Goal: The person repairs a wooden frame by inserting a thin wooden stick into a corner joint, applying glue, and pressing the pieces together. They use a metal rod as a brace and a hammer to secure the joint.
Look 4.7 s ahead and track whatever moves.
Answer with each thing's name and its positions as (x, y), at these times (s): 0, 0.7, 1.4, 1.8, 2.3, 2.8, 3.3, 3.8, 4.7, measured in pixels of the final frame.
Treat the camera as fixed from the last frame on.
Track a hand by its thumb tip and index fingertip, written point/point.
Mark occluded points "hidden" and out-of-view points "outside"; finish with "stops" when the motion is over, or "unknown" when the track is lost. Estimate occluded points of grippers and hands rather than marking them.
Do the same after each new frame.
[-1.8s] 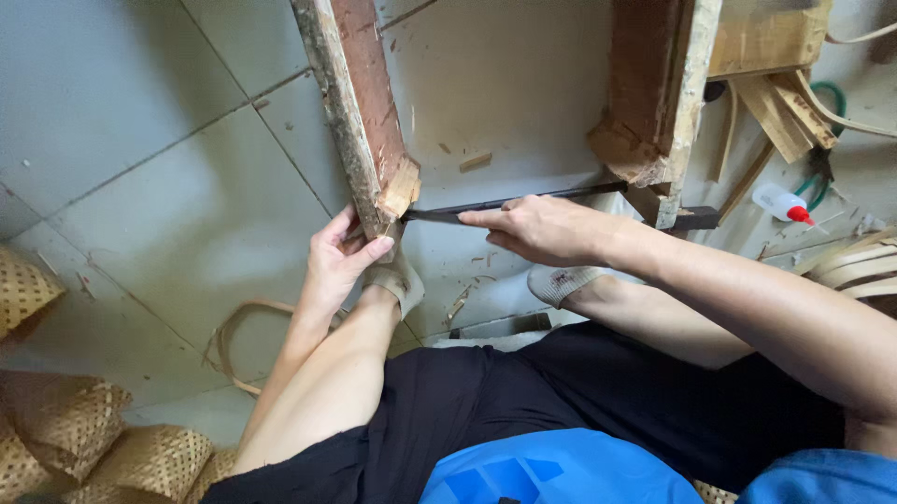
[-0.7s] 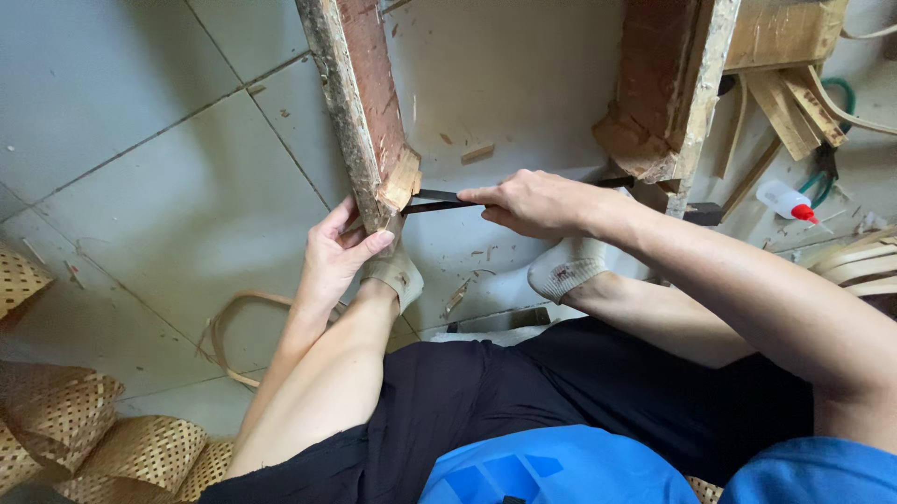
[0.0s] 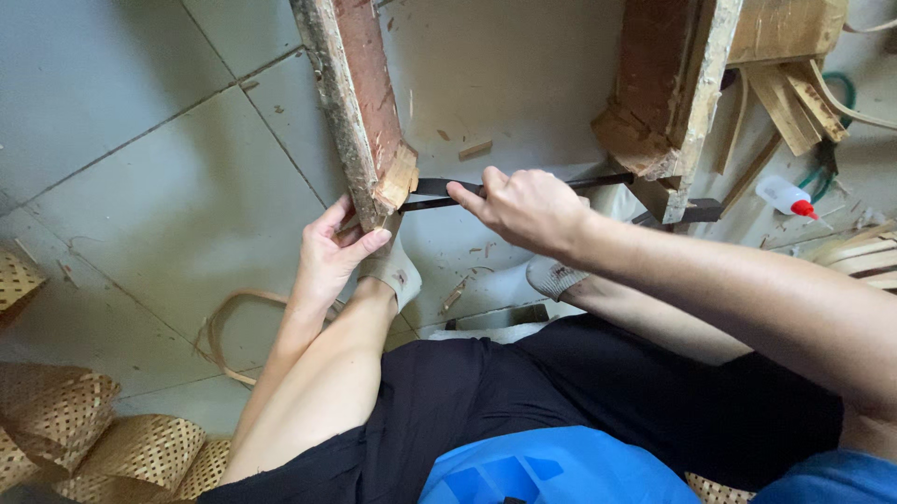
dark-bladed knife with wooden handle: (498, 193) (498, 186) (489, 181) (498, 223) (497, 214) (496, 211) (495, 218) (496, 211) (495, 226)
right hand: (496, 198)/(452, 178) (483, 205)/(459, 180) (479, 191)/(442, 172) (510, 242)/(471, 215) (504, 236)/(467, 206) (506, 235)/(469, 205) (493, 241)/(456, 209) (524, 230)/(470, 206) (495, 244)/(461, 213)

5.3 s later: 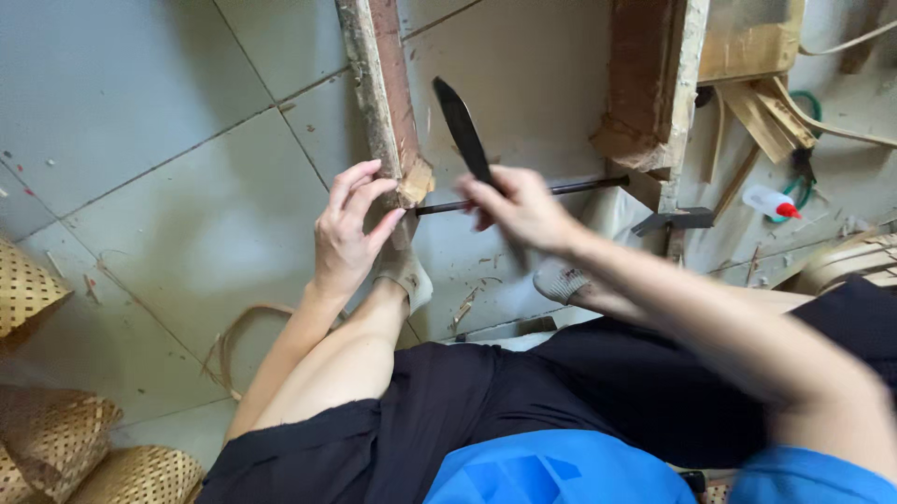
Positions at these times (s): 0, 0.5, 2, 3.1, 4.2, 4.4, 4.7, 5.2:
dark-bladed knife with wooden handle: (484, 175) (464, 193) (593, 186) (584, 386) (568, 405) (570, 399) (569, 399) (565, 412)
thin wooden stick: hidden hidden (567, 153) (555, 289) (526, 350) (527, 345) (535, 335) (532, 359)
left hand: (400, 211)/(390, 184) (434, 180)/(429, 150) (381, 286)/(406, 232) (519, 331)/(539, 318) (509, 373)/(514, 378) (511, 360)/(526, 364) (510, 358)/(519, 350) (506, 383)/(511, 380)
right hand: (472, 188)/(465, 191) (448, 185)/(458, 174) (569, 184)/(560, 163) (568, 355)/(545, 310) (537, 379)/(512, 349) (540, 369)/(515, 340) (540, 366)/(512, 329) (539, 387)/(514, 358)

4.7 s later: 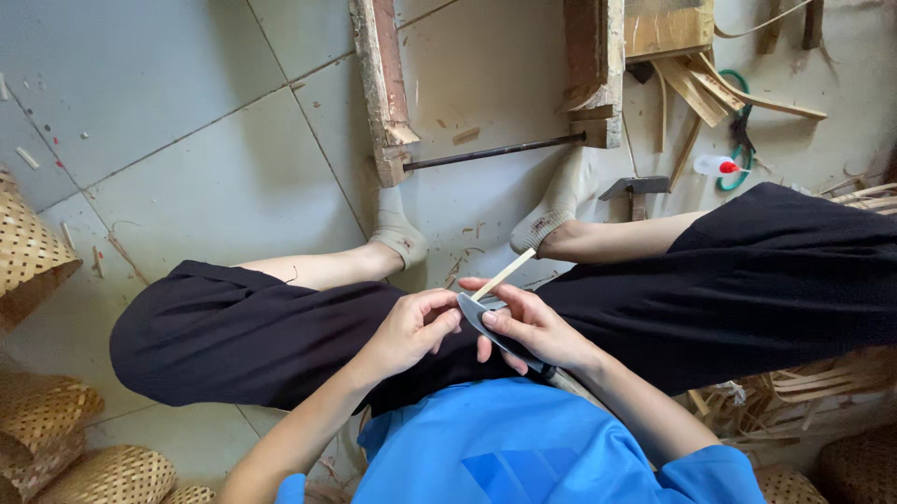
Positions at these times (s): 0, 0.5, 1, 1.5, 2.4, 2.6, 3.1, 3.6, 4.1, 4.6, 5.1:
dark-bladed knife with wooden handle: (519, 349) (514, 359) (515, 354) (592, 320) (521, 357) (543, 315) (512, 358) (493, 361) (493, 357) (611, 342) (587, 334)
thin wooden stick: (484, 291) (481, 311) (478, 306) (439, 357) (449, 336) (421, 310) (452, 330) (445, 330) (439, 321) (380, 365) (424, 339)
left hand: (462, 316)/(472, 314) (456, 337)/(464, 339) (454, 336)/(466, 339) (420, 373)/(431, 382) (427, 352)/(444, 342) (412, 338)/(433, 330) (439, 342)/(454, 323) (443, 338)/(449, 327) (431, 334)/(442, 322) (392, 359)/(405, 344) (415, 345)/(428, 335)
right hand: (487, 313)/(463, 287) (487, 333)/(464, 312) (485, 330)/(462, 314) (567, 263)/(551, 245) (501, 336)/(479, 299) (533, 304)/(520, 262) (494, 335)/(476, 314) (474, 342)/(460, 320) (477, 338)/(468, 309) (571, 273)/(554, 250) (550, 268)/(534, 265)

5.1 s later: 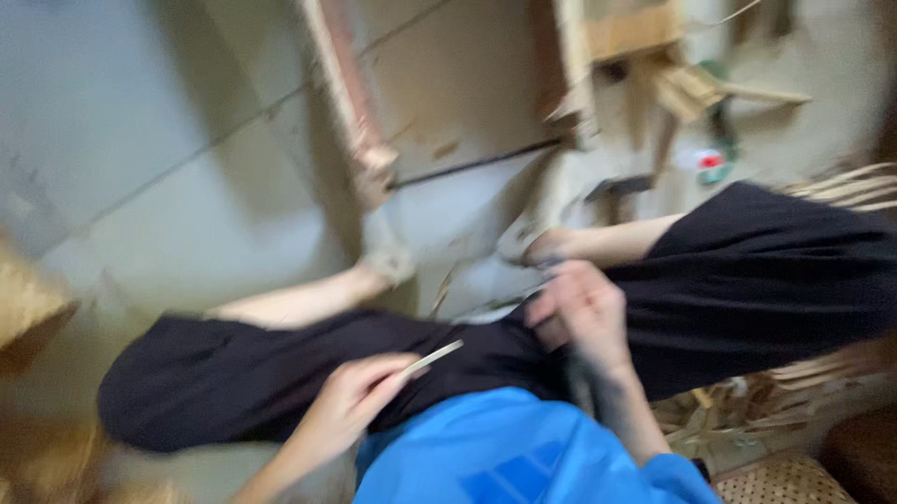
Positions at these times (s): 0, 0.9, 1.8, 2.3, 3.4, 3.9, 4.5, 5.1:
dark-bladed knife with wooden handle: (572, 350) (517, 338) (521, 357) (498, 380) (579, 336) (529, 377) hidden hidden
thin wooden stick: (413, 368) (375, 199) (495, 300) (460, 347) (415, 379) (462, 351) (441, 279) (313, 91)
left hand: (405, 376)/(418, 363) (396, 226)/(389, 225) (471, 339)/(478, 343) (446, 370)/(445, 376) (415, 391)/(428, 399) (441, 380)/(452, 389) (438, 309)/(449, 293) (298, 103)/(306, 101)
right hand: (529, 287)/(515, 284) (489, 303)/(464, 281) (496, 339)/(485, 318) (468, 374)/(461, 360) (561, 286)/(539, 268) (512, 359)/(490, 331) (636, 302)/(621, 262) (603, 249)/(570, 228)

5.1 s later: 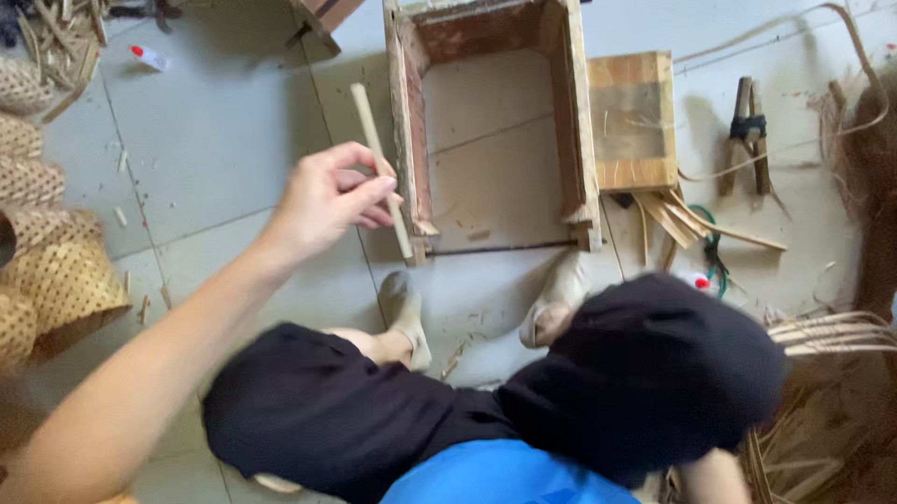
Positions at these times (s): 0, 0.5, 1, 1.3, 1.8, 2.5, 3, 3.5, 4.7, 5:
dark-bladed knife with wooden handle: hidden hidden hidden hidden hidden hidden hidden (588, 343) (678, 324) (609, 254)
thin wooden stick: (381, 171) (431, 198) (453, 257) (445, 264) (428, 263) (464, 239) (464, 203) stops
claw hammer: (625, 295) (625, 295) (625, 295) (625, 295) (625, 295) (625, 295) (625, 295) (621, 301) (546, 214) (546, 214)
left hand: (383, 179)/(386, 178) (422, 165)/(432, 177) (389, 232)/(384, 218) (393, 251)/(383, 227) (395, 255)/(384, 230) (396, 256)/(384, 232) (396, 259)/(372, 223) (397, 263)/(378, 220) (391, 268)/(369, 222) (391, 269)/(371, 224)
right hand: (610, 337)/(582, 313) (450, 200)/(432, 187) (456, 221)/(453, 209) (460, 227)/(449, 210) (429, 216)/(417, 204) (463, 196)/(455, 187) (540, 260)/(531, 242) (602, 355)/(620, 340) (658, 317)/(663, 310) (615, 268)/(575, 245)

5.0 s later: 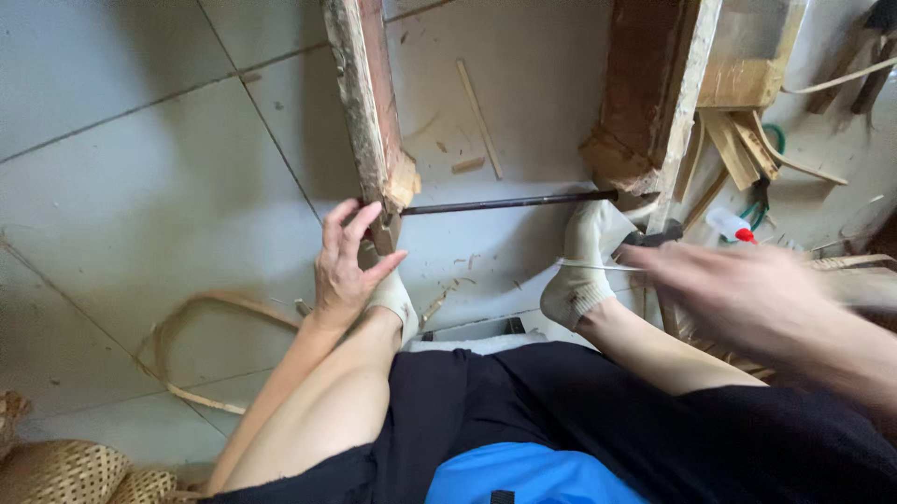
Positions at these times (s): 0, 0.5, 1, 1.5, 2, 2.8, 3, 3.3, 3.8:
dark-bladed knife with wooden handle: (687, 273) (504, 183) (509, 174) (505, 169) (502, 165) (501, 162) (503, 160) (502, 169) (502, 154)
right hand: (691, 298)/(646, 251) (469, 192)/(466, 182) (476, 181)/(467, 169) (477, 184)/(457, 176) (476, 182)/(472, 175) (473, 179)/(463, 171) (471, 168)/(464, 162) (457, 176)/(465, 173) (466, 171)/(461, 167)

